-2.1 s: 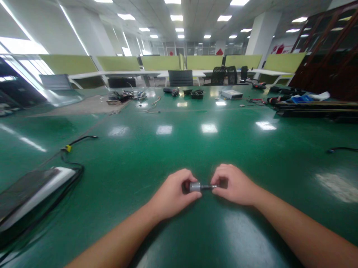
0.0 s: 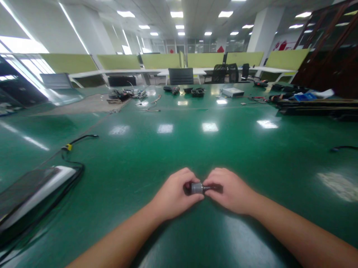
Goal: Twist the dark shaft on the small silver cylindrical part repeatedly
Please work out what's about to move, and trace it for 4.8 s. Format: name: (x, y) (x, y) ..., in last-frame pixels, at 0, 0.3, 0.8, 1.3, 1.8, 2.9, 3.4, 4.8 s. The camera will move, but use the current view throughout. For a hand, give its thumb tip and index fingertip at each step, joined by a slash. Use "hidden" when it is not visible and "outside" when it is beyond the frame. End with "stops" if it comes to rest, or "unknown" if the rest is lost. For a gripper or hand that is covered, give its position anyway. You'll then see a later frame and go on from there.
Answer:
left hand: (201, 196)/(199, 189) (201, 197)/(199, 189) (202, 197)/(199, 189) (203, 197)/(199, 187) (199, 193)/(197, 185) stops
right hand: (207, 193)/(204, 191) (207, 193)/(205, 191) (208, 192)/(206, 191) (211, 192)/(209, 191) (216, 188)/(214, 188) (204, 189)/(203, 188) (206, 191)/(204, 189) (210, 193)/(210, 191)

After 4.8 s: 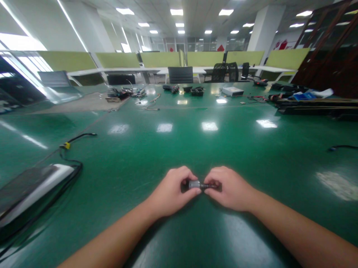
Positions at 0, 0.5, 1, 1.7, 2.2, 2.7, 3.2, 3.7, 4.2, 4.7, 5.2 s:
right hand: (208, 191)/(207, 189) (214, 190)/(214, 189) (223, 186)/(223, 185) (207, 192)/(204, 189) (210, 192)/(205, 181) (206, 190)/(204, 189) (205, 192)/(202, 189) (205, 191)/(203, 188) (207, 191)/(205, 189) (208, 191)/(207, 189) (216, 189)/(216, 188)

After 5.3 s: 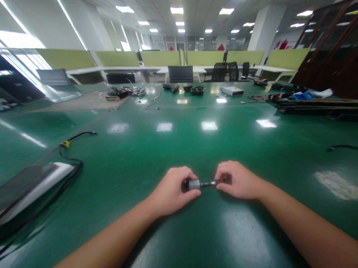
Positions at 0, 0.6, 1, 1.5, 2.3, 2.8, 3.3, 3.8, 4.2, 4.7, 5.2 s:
right hand: (219, 186)/(219, 185) (217, 187)/(218, 185) (204, 190)/(203, 188) (204, 190)/(203, 189) (208, 191)/(208, 190) (214, 191)/(214, 189) (223, 188)/(223, 188) (207, 192)/(207, 191) (207, 190)/(204, 187) (207, 191)/(205, 190) (209, 190)/(208, 189)

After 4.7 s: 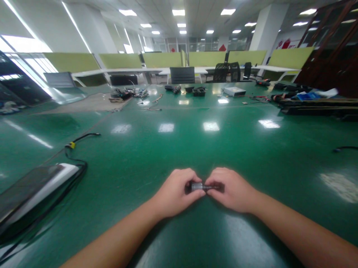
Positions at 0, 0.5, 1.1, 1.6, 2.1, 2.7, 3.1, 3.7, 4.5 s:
right hand: (210, 192)/(208, 191) (212, 192)/(211, 191) (212, 191)/(212, 189) (220, 191)/(220, 189) (226, 188)/(227, 187) (221, 190)/(222, 187) (213, 190)/(213, 189) (209, 194)/(206, 192) (210, 194)/(207, 192)

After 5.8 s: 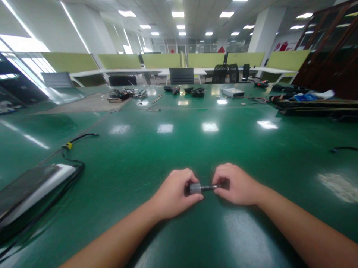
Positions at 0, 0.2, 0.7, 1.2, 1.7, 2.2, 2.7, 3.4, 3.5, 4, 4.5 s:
right hand: (217, 191)/(216, 189) (221, 190)/(221, 188) (208, 193)/(208, 191) (205, 193)/(204, 191) (206, 195)/(206, 193) (207, 195)/(208, 193) (209, 195)/(210, 195) (221, 189)/(220, 189) (223, 188)/(221, 188) (215, 189)/(215, 188) (207, 193)/(203, 191)

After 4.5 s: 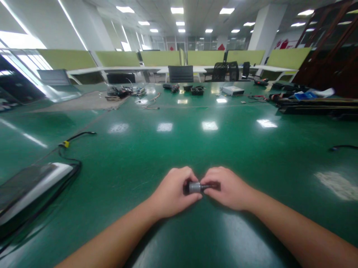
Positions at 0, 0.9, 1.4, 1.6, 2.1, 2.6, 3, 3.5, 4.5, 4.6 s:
right hand: (206, 192)/(202, 190) (206, 192)/(203, 190) (207, 193)/(205, 191) (207, 193)/(205, 191) (208, 191)/(207, 190) (211, 190)/(209, 190) (213, 190)/(212, 190) (221, 186)/(220, 186) (206, 191)/(204, 190) (203, 191)/(202, 190)

